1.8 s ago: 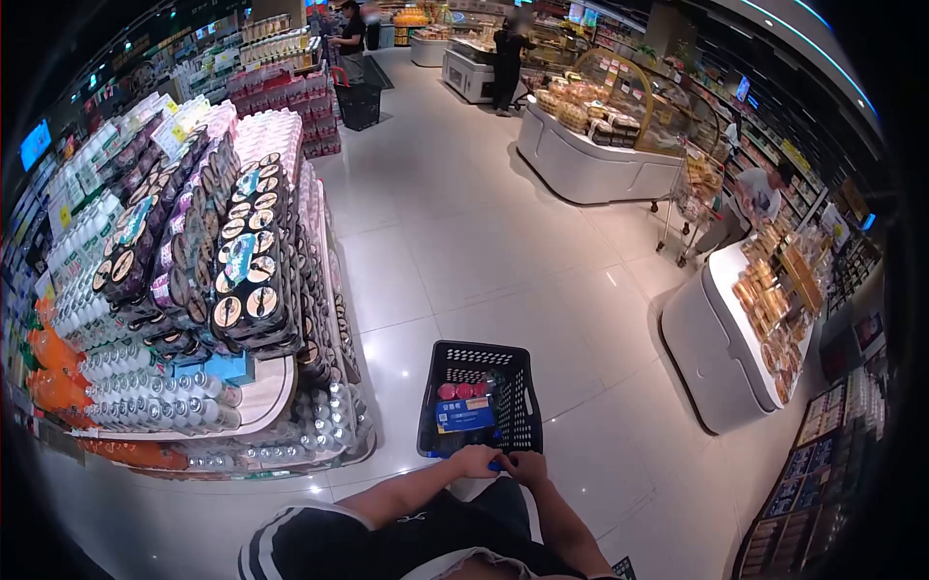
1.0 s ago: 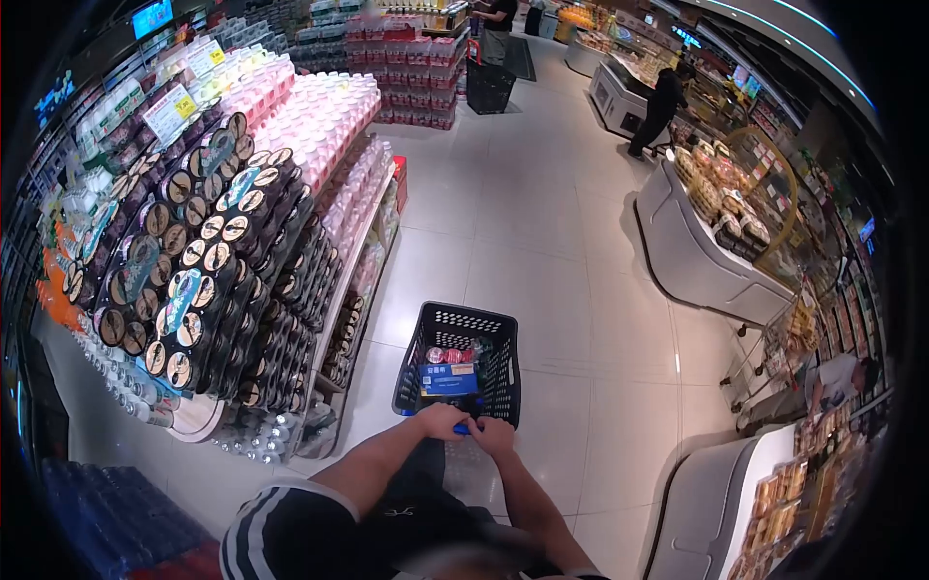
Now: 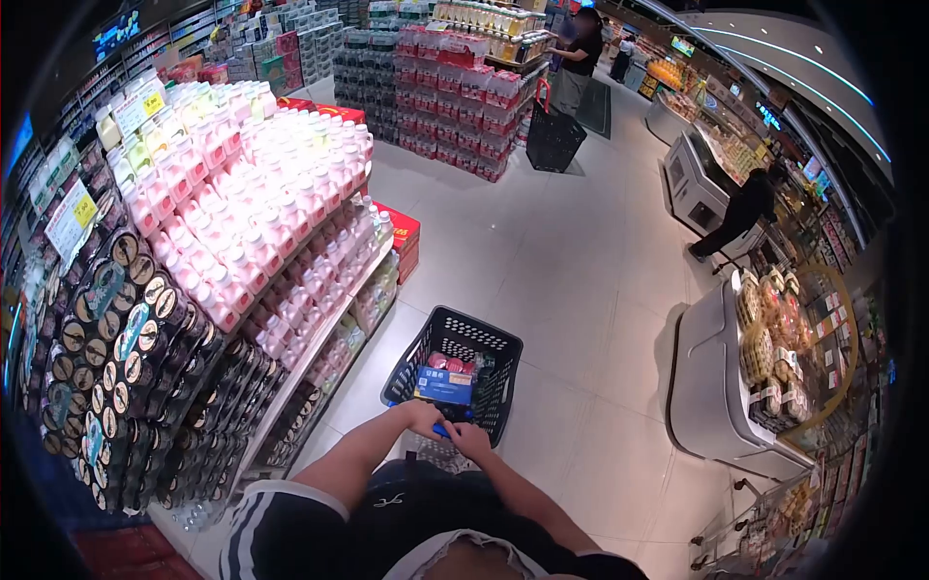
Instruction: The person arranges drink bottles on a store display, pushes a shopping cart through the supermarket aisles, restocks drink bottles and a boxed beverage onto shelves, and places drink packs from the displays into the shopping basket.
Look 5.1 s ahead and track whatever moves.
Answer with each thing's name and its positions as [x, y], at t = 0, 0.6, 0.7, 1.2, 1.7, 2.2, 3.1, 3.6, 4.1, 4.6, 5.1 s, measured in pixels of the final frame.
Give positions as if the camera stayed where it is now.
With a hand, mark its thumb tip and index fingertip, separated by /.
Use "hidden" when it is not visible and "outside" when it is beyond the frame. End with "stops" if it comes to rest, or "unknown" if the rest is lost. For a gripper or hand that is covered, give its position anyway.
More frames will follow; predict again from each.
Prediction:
black wheeled shopping basket with blue handle: [454, 377] [484, 277] [487, 264] [493, 204] [482, 164] [461, 136] [408, 104] [373, 99] [339, 96] [313, 94] [288, 94]
left hand: [436, 442]/[438, 426] [484, 334]/[483, 325] [491, 319]/[488, 311] [507, 243]/[502, 240] [501, 190]/[494, 191] [484, 154]/[480, 155] [434, 114]/[427, 116] [401, 100]/[395, 103] [362, 97]/[356, 101] [335, 93]/[329, 96] [309, 90]/[304, 93]
right hand: [445, 426]/[451, 433] [492, 325]/[494, 335] [497, 309]/[499, 319] [508, 236]/[511, 245] [499, 183]/[502, 191] [481, 152]/[484, 158] [429, 112]/[433, 117] [397, 102]/[400, 107] [358, 97]/[361, 101] [336, 92]/[336, 95] [311, 92]/[310, 94]

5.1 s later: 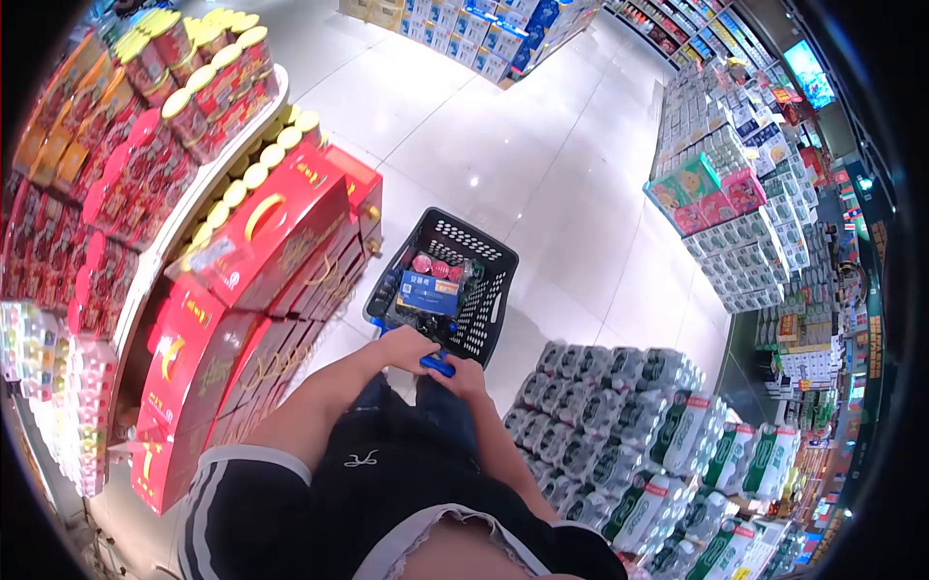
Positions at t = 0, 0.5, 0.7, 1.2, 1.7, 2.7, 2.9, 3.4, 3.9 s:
black wheeled shopping basket with blue handle: [446, 289] [486, 196] [493, 163] [499, 102] [499, 64] [461, 18] [454, 14] [440, 20] [438, 21]
blue and white Ambrosial yogurt box: [428, 293] [428, 293] [428, 293] [428, 293] [428, 293] [428, 293] [428, 293] [431, 46] [431, 55]
left hand: [429, 371]/[428, 353] [488, 252]/[484, 238] [505, 209]/[499, 197] [519, 124]/[515, 119] [522, 78]/[515, 77] [500, 21]/[495, 22] [495, 13]/[489, 14] [492, 8]/[487, 8] [486, 3]/[483, 2]
right hand: [429, 373]/[444, 363] [489, 251]/[501, 249] [505, 210]/[516, 210] [519, 128]/[526, 131] [523, 73]/[527, 79] [492, 15]/[495, 21] [470, 25]/[473, 29] [439, 45]/[434, 47] [435, 57]/[433, 57]

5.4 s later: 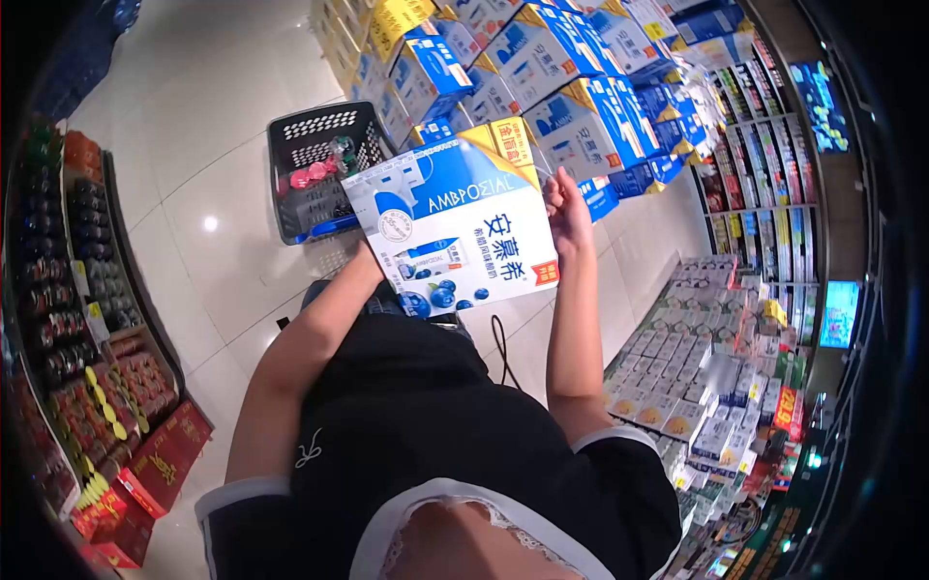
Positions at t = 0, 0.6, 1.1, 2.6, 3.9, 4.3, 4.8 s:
black wheeled shopping basket with blue handle: [331, 171] [331, 171] [331, 171] [345, 129] [332, 159] [325, 161] [313, 154]
blue and white Ambrosial yogurt box: [456, 220] [471, 250] [469, 243] [465, 132] [457, 131] stops
left hand: [403, 193]/[432, 197] [415, 206]/[437, 217] [414, 204]/[439, 217] [403, 172]/[393, 159] [331, 217]/[315, 229] [356, 227]/[342, 246] [376, 218]/[356, 226]
right hand: [560, 167]/[555, 187] [557, 247]/[553, 267] [551, 241]/[550, 259] [469, 122]/[477, 133] [410, 165]/[413, 131] [371, 246]/[361, 225] [374, 218]/[375, 207]

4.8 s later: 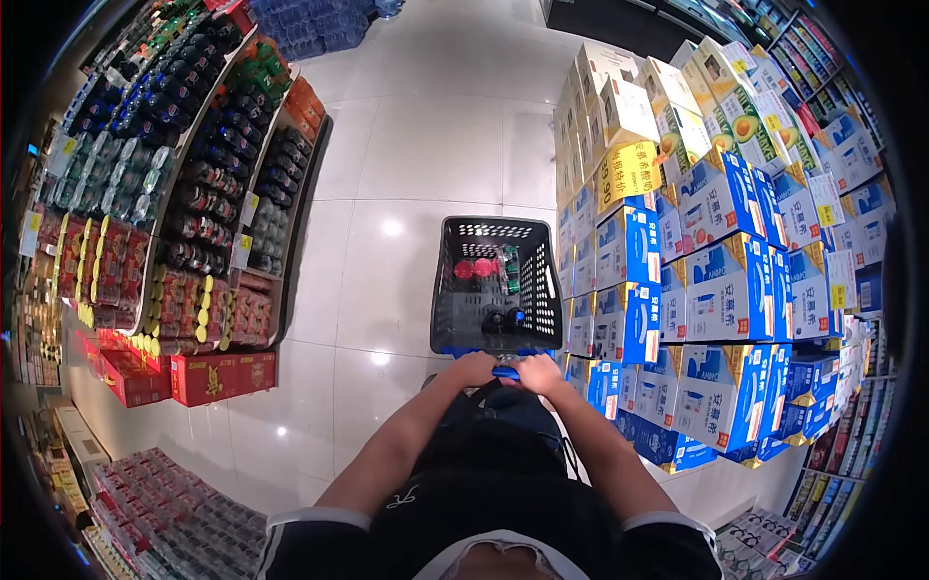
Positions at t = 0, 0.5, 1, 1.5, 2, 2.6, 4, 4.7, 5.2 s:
black wheeled shopping basket with blue handle: [495, 287] [501, 234] [484, 158] [453, 106] [421, 55] [378, 24] outside [284, 2] [255, 14]
left hand: [509, 383]/[492, 373] [516, 329]/[494, 324] [510, 243]/[489, 249] [502, 161]/[483, 177] [456, 88]/[442, 105] [407, 40]/[398, 56] [347, 3]/[343, 14] [302, 4]/[298, 16] [276, 9]/[274, 20]
right hand: [507, 380]/[516, 370] [513, 329]/[521, 318] [508, 248]/[513, 237] [499, 170]/[502, 165] [454, 94]/[457, 93] [407, 50]/[411, 49] [347, 5]/[348, 5] [303, 4]/[303, 6] [278, 12]/[278, 14]

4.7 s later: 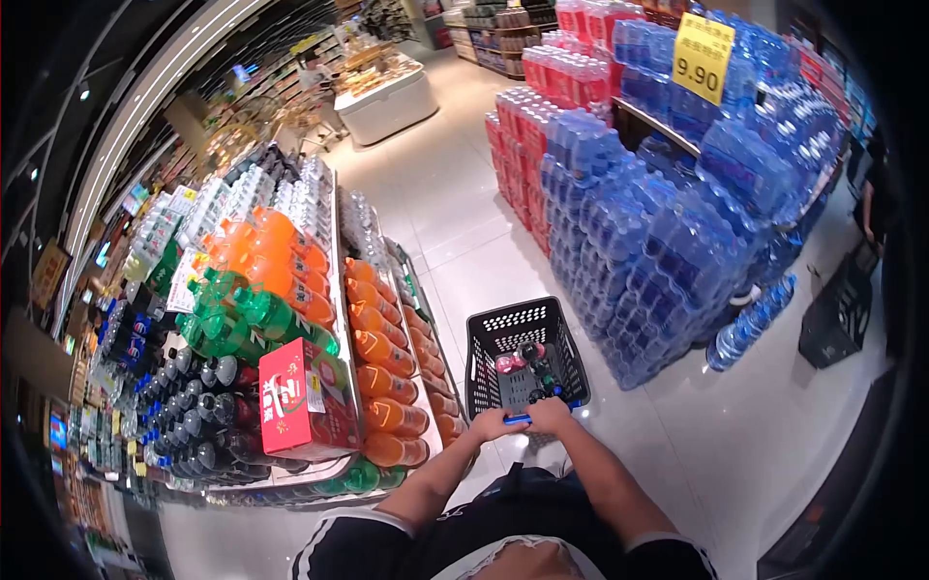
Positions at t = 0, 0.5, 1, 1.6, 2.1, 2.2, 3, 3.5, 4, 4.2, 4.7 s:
black wheeled shopping basket with blue handle: [524, 361] [490, 290] [453, 230] [431, 192] [408, 174] [406, 171] [407, 160] [408, 166] [413, 181] stops
shrink-wrapped pack of small white drink bottles: hidden hidden [315, 170] [315, 170] [314, 164] [315, 169] [361, 154] [417, 195] [426, 229] [429, 230] [395, 277]
left hand: [525, 427]/[508, 423] [514, 339]/[499, 349] [472, 264]/[464, 275] [381, 193]/[373, 190] [320, 167]/[308, 163] [321, 172]/[309, 168] [357, 151]/[351, 148] [411, 193]/[413, 191] [432, 222]/[432, 224] stops
right hand: [526, 429]/[534, 418] [515, 344]/[522, 336] [473, 267]/[479, 264] [447, 215]/[451, 213] [425, 189]/[430, 188] [422, 186]/[427, 185] [415, 174]/[419, 177] [415, 170]/[416, 174] [415, 172]/[416, 177] stops

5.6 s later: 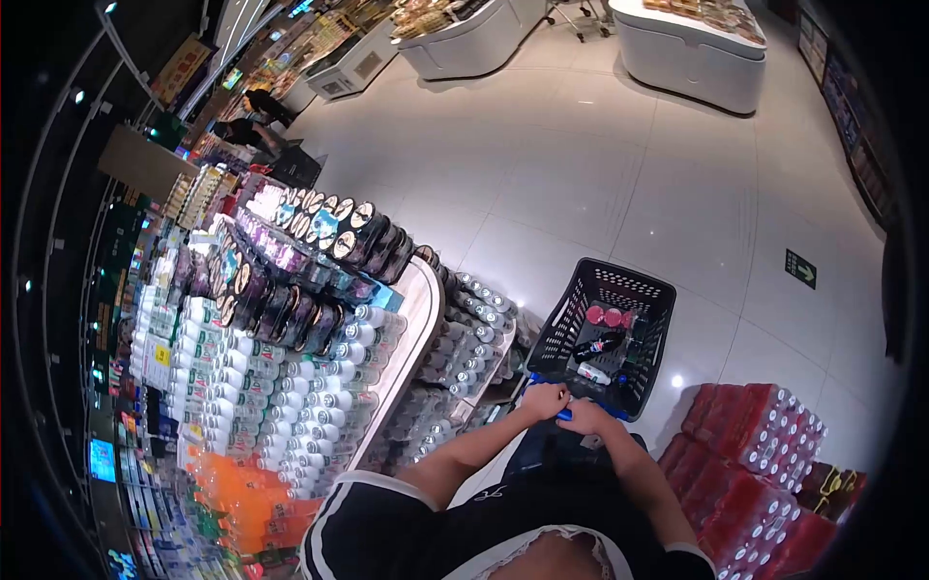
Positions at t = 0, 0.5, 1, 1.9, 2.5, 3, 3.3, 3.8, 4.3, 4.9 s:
black wheeled shopping basket with blue handle: [602, 338] [601, 257] [598, 197] [492, 131] [454, 127] [439, 128] [438, 133] [439, 135] [435, 134] [421, 112]
multipack of black cans with cream lids: [348, 235] [348, 235] [348, 235] [348, 235] [337, 232] [343, 260] [343, 262] [345, 267] [341, 253] [355, 230]
left hand: [569, 393]/[563, 395] [608, 318]/[600, 326] [609, 269]/[606, 283] [443, 180]/[454, 185] [346, 225]/[368, 223] [364, 252]/[377, 254] [354, 255]/[361, 268] [350, 264]/[358, 275] [348, 247]/[351, 263] [361, 223]/[357, 238]
right hand: [558, 424]/[565, 415] [604, 342]/[612, 330] [630, 281]/[637, 268] [547, 153]/[543, 144] [509, 139]/[502, 132] [492, 136]/[489, 129] [491, 134]/[490, 131] [489, 132]/[490, 137] [486, 132]/[478, 138] [422, 140]/[415, 152]

